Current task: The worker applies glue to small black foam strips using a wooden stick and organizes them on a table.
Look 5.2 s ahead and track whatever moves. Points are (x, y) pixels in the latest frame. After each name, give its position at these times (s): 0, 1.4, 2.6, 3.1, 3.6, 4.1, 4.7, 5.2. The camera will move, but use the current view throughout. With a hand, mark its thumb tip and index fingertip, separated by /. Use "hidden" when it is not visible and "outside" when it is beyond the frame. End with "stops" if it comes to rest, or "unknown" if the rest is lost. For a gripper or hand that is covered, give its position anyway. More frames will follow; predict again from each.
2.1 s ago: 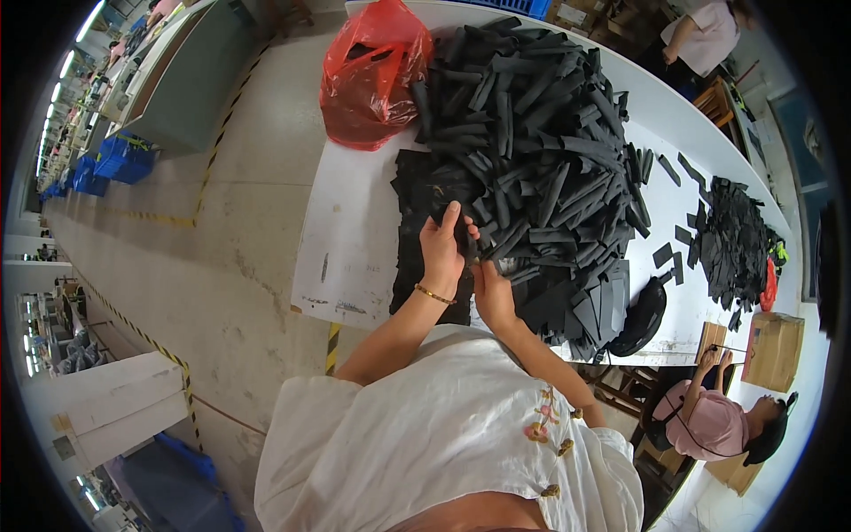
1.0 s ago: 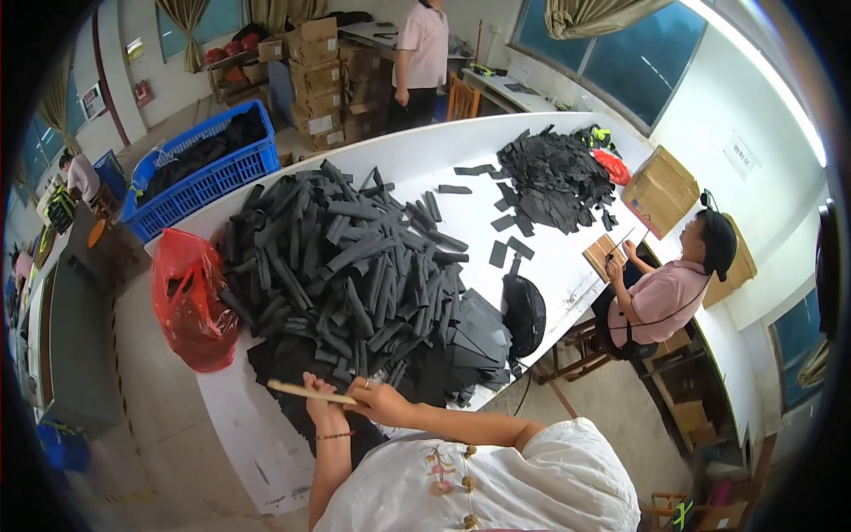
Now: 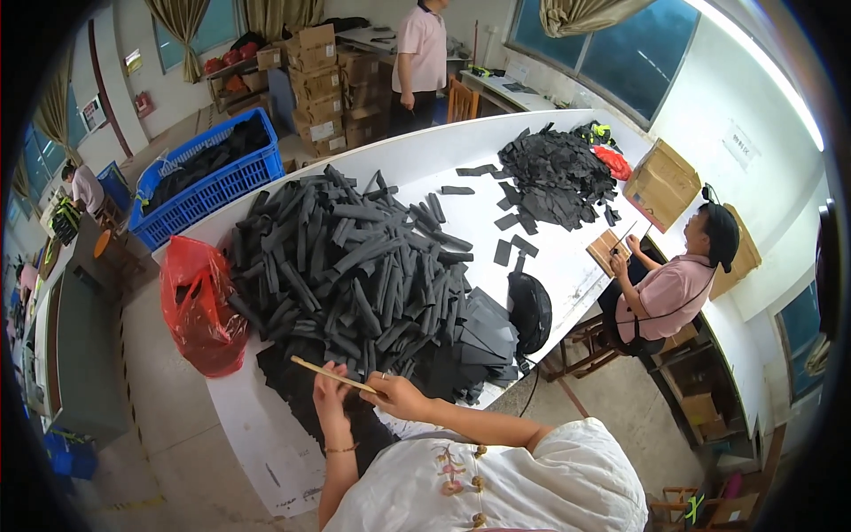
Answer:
wooden stick: (336, 376) (549, 172) (567, 142) (613, 136) (547, 136) (380, 348) (385, 260) (383, 357)
black foam strip: hidden (349, 379) (384, 399) (371, 413) (376, 406) (411, 371) hidden hidden
left hand: (331, 375)/(341, 371) (338, 363)/(352, 377) (356, 357)/(365, 370) (337, 370)/(351, 383) (338, 370)/(354, 378) (395, 355)/(414, 367) (393, 413)/(402, 413) unknown
right hand: (365, 399)/(368, 394) (549, 204)/(547, 205) (579, 155)/(576, 158) (605, 140)/(599, 144) (545, 140)/(536, 148) (411, 364)/(402, 364) (401, 285)/(409, 279) (415, 372)/(419, 371)

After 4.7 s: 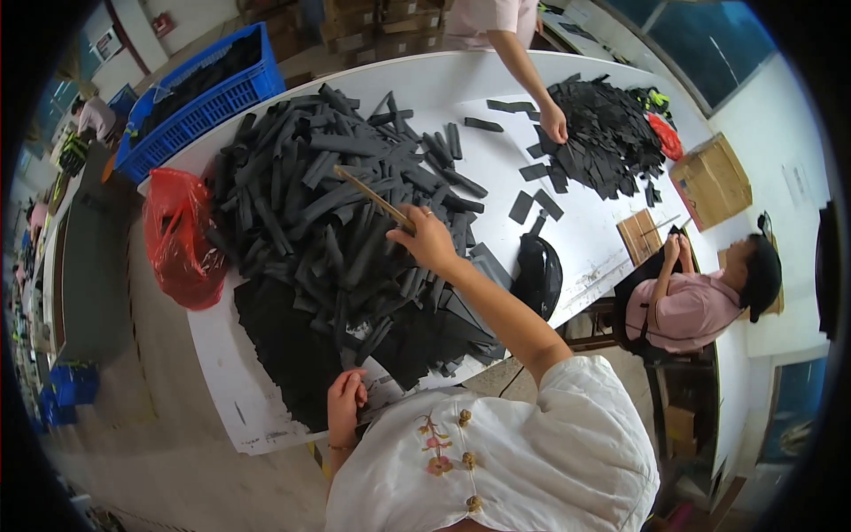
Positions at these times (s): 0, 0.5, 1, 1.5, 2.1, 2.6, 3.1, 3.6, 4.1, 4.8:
wooden stick: (376, 199) (358, 311) (347, 346) (346, 362) (362, 351) (398, 337) (382, 358) (379, 370) (376, 365) (377, 359)
black foam strip: hidden hidden hidden hidden hidden hidden (340, 382) (330, 375) (328, 363) (329, 361)
right hand: (391, 233)/(403, 225) (390, 335)/(396, 333) (381, 366)/(385, 363) (394, 370)/(393, 360) (400, 365)/(397, 359) (414, 359)/(412, 358) (405, 374)/(404, 371) (415, 375)/(410, 370) (413, 372)/(410, 362) (414, 367)/(410, 356)

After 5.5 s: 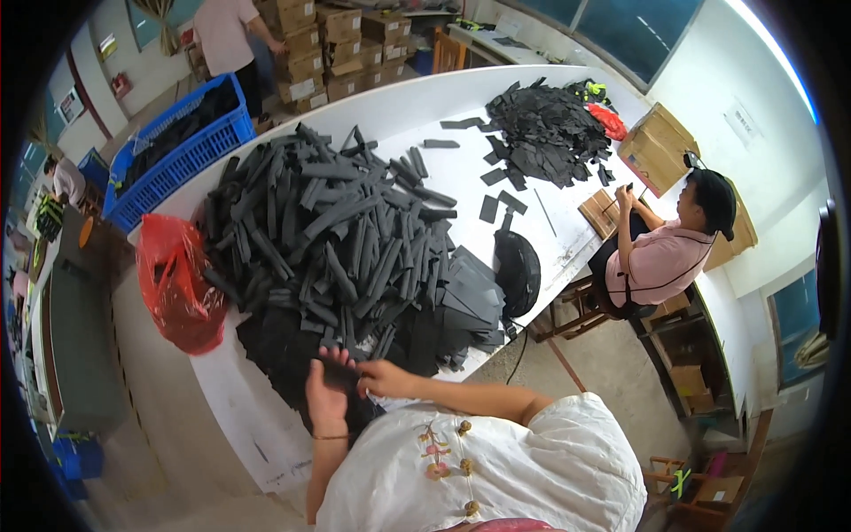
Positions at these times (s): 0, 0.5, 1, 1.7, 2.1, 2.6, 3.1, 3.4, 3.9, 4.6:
wooden stick: (354, 376) (325, 386) (342, 388) (307, 328) (344, 357) (383, 329) (288, 323) (382, 166) (362, 300) (362, 349)
black foam strip: (338, 374) (297, 373) (312, 372) (318, 337) (307, 342) (238, 335) (334, 358) hidden hidden hidden
left hand: (315, 361)/(320, 350) (279, 356)/(286, 348) (295, 349)/(303, 341) (300, 330)/(311, 321) (288, 324)/(299, 319) (221, 333)/(231, 333) (327, 347)/(343, 345) (371, 372)/(378, 390) (333, 365)/(326, 364) (316, 363)/(313, 360)
right hand: (361, 383)/(357, 382) (782, 162)/(776, 142) (716, 80)/(704, 65) (345, 361)/(353, 366) (359, 373)/(368, 379) (411, 374)/(417, 365) (333, 345)/(344, 342) (383, 214)/(384, 232) (408, 313)/(410, 306) (400, 343)/(396, 336)

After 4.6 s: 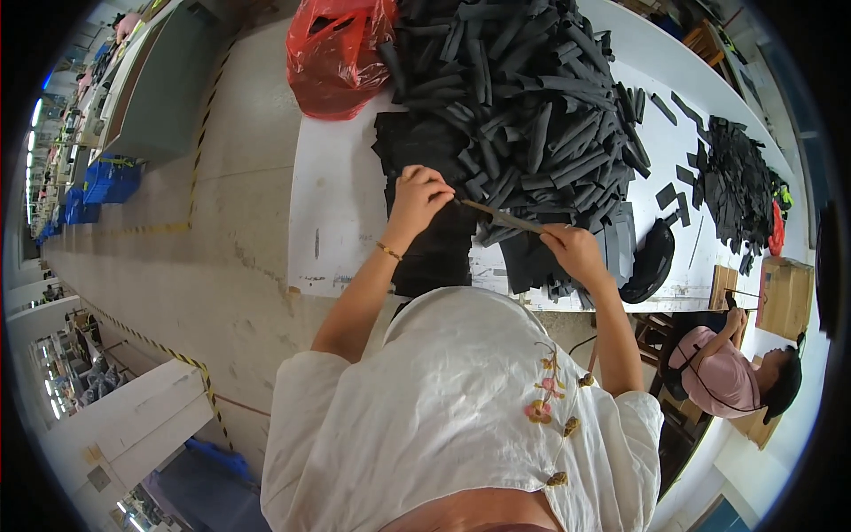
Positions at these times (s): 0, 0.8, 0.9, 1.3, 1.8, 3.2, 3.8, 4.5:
wooden stick: (504, 217) (508, 217) (507, 217) (454, 194) (482, 246) (615, 91) (512, 219) (444, 193)
black foam strip: (451, 197) (450, 195) (450, 196) (451, 193) (427, 178) hidden hidden hidden
left hand: (449, 197)/(449, 192) (448, 195)/(445, 190) (449, 195)/(446, 191) (439, 173)/(422, 154) (408, 155)/(423, 160) (441, 213)/(437, 205) (449, 199)/(446, 195) (444, 183)/(454, 180)
right hand: (544, 240)/(544, 230) (555, 241)/(555, 233) (553, 241)/(553, 233) (486, 232)/(485, 224) (514, 285)/(514, 283) (607, 128)/(611, 127) (554, 239)/(554, 230) (484, 236)/(479, 222)

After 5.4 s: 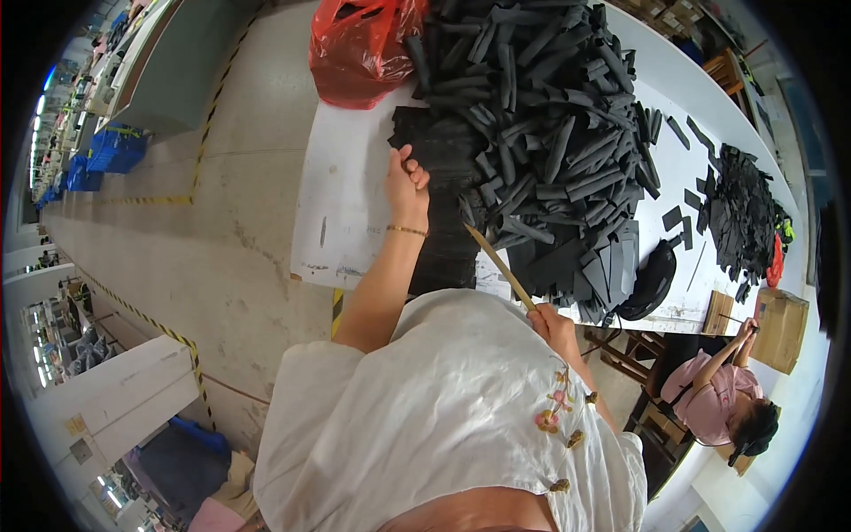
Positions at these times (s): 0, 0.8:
wooden stick: (503, 269) (461, 179)
black foam strip: (415, 158) (500, 228)
left hand: (393, 147)/(411, 147) (481, 163)/(487, 172)
right hand: (531, 315)/(536, 312) (490, 242)/(501, 224)

